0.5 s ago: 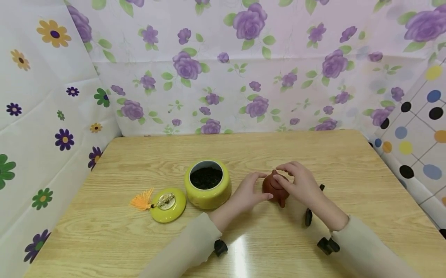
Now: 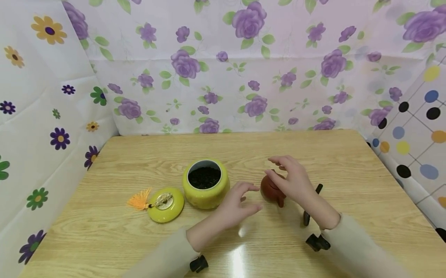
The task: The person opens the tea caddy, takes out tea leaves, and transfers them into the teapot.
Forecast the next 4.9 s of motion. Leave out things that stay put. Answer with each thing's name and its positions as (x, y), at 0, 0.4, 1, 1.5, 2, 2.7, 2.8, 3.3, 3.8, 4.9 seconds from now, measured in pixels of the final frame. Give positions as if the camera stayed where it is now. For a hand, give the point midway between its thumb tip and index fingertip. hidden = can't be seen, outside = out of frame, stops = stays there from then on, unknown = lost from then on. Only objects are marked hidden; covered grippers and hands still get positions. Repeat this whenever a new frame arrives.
yellow tea caddy lid with orange tassel: (166, 205) (166, 205) (166, 205) (166, 205) (166, 205) (166, 205) (166, 205) (167, 206) (161, 195) (193, 169)
left hand: (257, 195) (246, 211) (211, 204) (190, 194) (166, 192) (166, 195) (166, 196) (166, 197) (156, 186) (188, 160)
right hand: (263, 165) (254, 165) (238, 170) (228, 171) (220, 174) stops

